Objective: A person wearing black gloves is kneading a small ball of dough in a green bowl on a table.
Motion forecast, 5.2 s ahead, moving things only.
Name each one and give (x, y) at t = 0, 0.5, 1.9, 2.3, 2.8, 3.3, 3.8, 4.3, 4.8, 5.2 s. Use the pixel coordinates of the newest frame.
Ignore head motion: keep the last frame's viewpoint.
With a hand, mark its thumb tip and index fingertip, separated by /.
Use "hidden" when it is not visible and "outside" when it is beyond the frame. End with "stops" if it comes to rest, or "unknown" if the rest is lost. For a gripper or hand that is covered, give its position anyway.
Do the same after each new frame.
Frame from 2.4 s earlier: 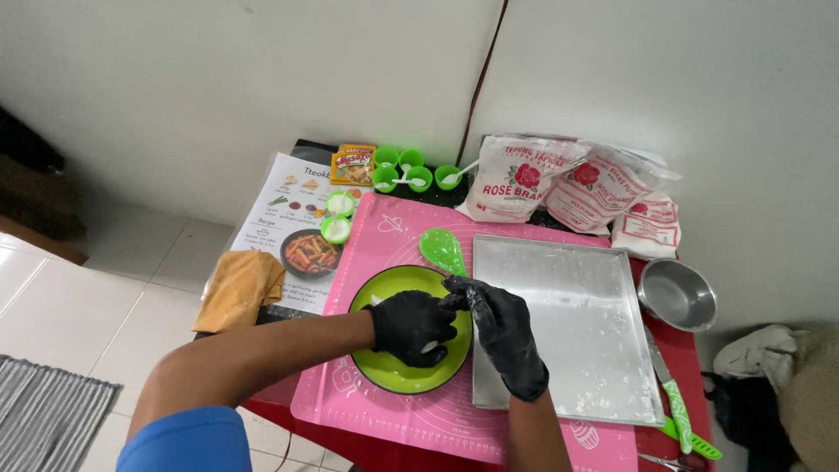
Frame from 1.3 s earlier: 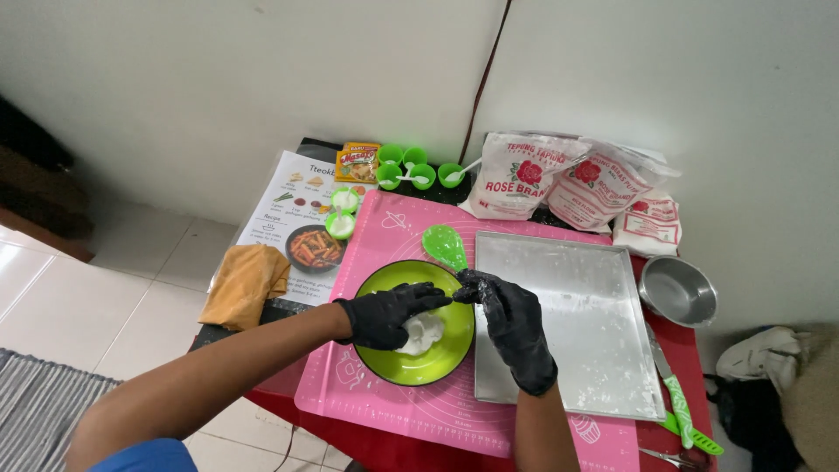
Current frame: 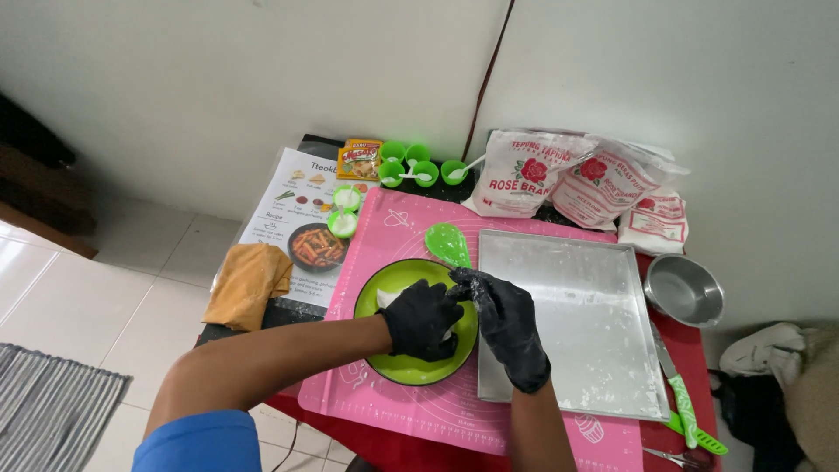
white dough ball: (419, 321) (419, 325) (439, 311) (443, 313) (447, 321) (450, 313) (460, 312) (460, 308) (447, 306) (437, 308)
left hand: (454, 342)/(453, 316) (465, 330)/(450, 316) (461, 339)/(461, 292) (461, 333)/(467, 299) (467, 348)/(465, 285) (480, 324)/(450, 273) (482, 325)/(471, 294) (487, 313)/(475, 296) (475, 305)/(469, 282) (464, 298)/(460, 278)
right hand: (470, 283)/(462, 273) (473, 289)/(463, 275) (470, 290)/(461, 279) (470, 287)/(460, 277) (484, 283)/(470, 275) (471, 295)/(460, 280) (472, 290)/(468, 276) (474, 293)/(474, 274) (482, 287)/(478, 271) (493, 284)/(478, 274)

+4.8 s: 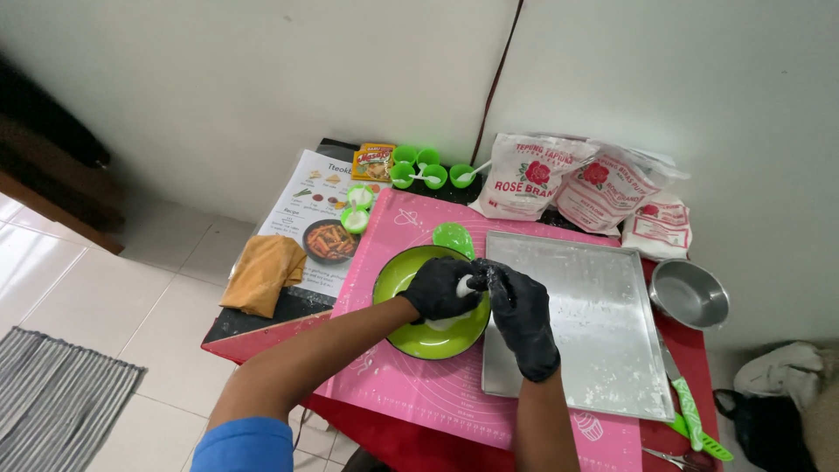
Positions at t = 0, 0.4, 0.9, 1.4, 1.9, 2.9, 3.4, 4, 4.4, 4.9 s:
white dough ball: (452, 299) (442, 299) (423, 303) (411, 319) (405, 330) (403, 326) (401, 328) (403, 324) (402, 322) (409, 324)
green bowl with dark rim: (431, 302) (427, 300) (411, 303) (397, 313) (387, 320) stops
left hand: (479, 298)/(474, 277) (468, 290)/(465, 272) (441, 296)/(456, 276) (411, 321)/(428, 297) (434, 331)/(431, 304) (427, 330)/(419, 322) (438, 311)/(424, 313) (423, 292)/(411, 296) (416, 324)/(416, 301) (405, 337)/(418, 297)
right hand: (484, 274)/(482, 261) (494, 271)/(481, 262) (494, 272)/(479, 264) (494, 273)/(477, 263) (495, 275)/(478, 263) (485, 277)/(470, 263) (490, 275)/(472, 263) (481, 280)/(468, 265) stops

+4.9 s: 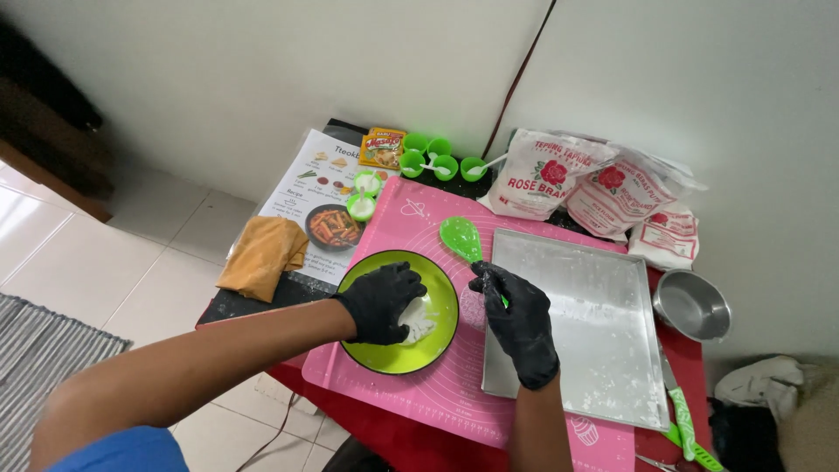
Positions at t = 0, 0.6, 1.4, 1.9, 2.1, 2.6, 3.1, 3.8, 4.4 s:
white dough ball: (412, 319) (413, 321) (417, 320) (411, 321) (410, 318) (404, 323) (399, 329) (437, 318) (437, 309)
green bowl with dark rim: (397, 312) (397, 312) (397, 312) (397, 312) (397, 312) (387, 325) (387, 322) (421, 320) (420, 321)
left hand: (407, 331)/(422, 291) (426, 356)/(427, 295) (437, 317)/(434, 297) (447, 301)/(432, 293) (443, 295)/(428, 290) (382, 350)/(426, 289) (360, 357)/(431, 322) (444, 334)/(454, 304) (450, 325)/(449, 297)

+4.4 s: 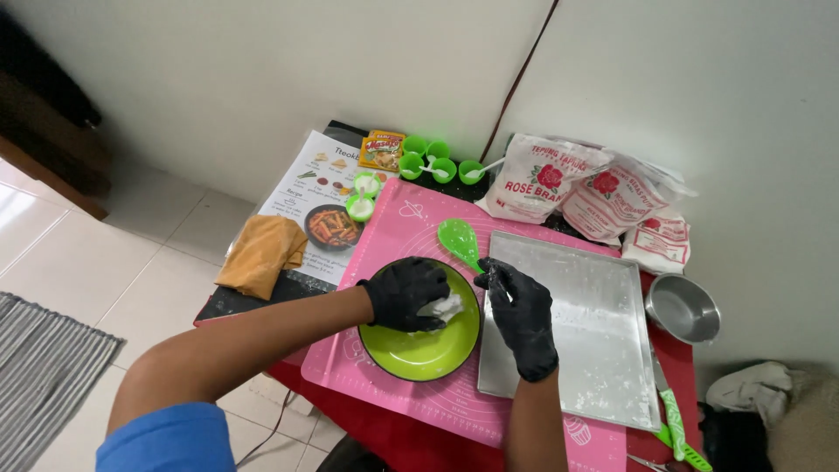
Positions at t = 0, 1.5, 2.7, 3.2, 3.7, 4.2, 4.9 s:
white dough ball: (437, 307) (437, 295) (401, 306) (408, 305) (409, 307) (410, 306) (417, 315)
green bowl with dark rim: (419, 319) (435, 311) (415, 311) (417, 309) (418, 308) (417, 311) (411, 321)
left hand: (449, 323)/(448, 296) (464, 322)/(465, 307) (378, 339)/(435, 312) (414, 326)/(432, 318) (452, 303)/(448, 293) (434, 315)/(440, 297) (440, 315)/(451, 291)
right hand: (493, 276)/(482, 261) (494, 272)/(488, 261) (467, 298)/(467, 273) (468, 289)/(464, 269) (467, 288)/(464, 268) (467, 287)/(464, 267) (460, 307)/(464, 281)

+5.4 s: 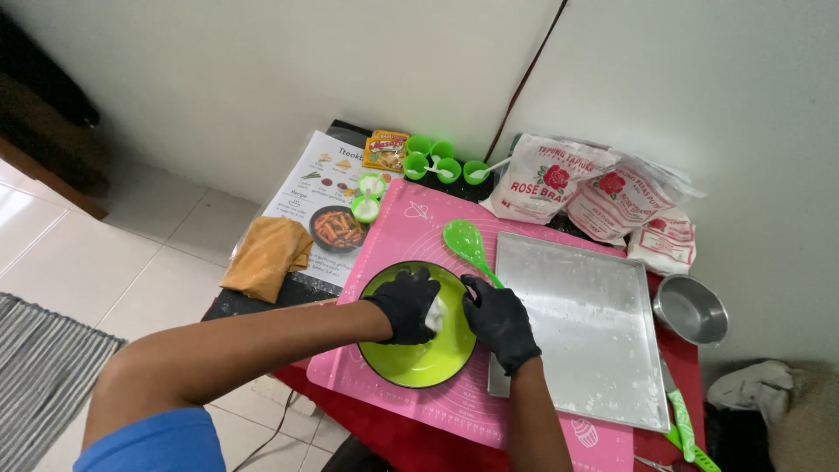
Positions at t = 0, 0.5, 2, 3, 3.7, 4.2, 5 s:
left hand: (436, 338)/(439, 283) (444, 344)/(442, 283) (437, 362)/(444, 318) (454, 333)/(444, 296) (456, 332)/(448, 297) (460, 342)/(455, 326) (460, 336)/(443, 328)

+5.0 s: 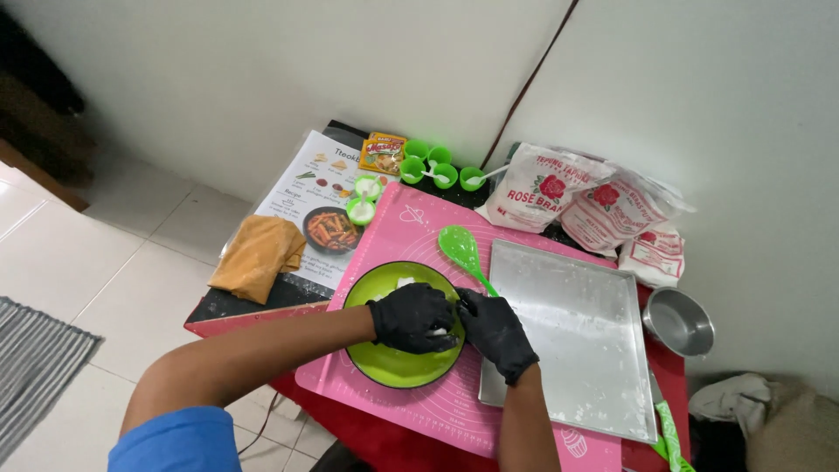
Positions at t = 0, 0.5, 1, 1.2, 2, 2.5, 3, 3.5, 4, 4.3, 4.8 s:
white dough ball: (421, 319) (420, 328) (399, 312) (395, 311) (419, 329) (421, 327) (422, 323) (426, 317) (419, 326) (414, 317) (412, 314)
left hand: (453, 341)/(436, 332) (430, 332)/(453, 314) (432, 346)/(439, 299) (438, 343)/(438, 299) (436, 362)/(428, 301) (432, 347)/(426, 310) (441, 334)/(437, 301) (447, 324)/(443, 295) (452, 354)/(449, 321) (449, 336)/(441, 326) (447, 341)/(443, 326)

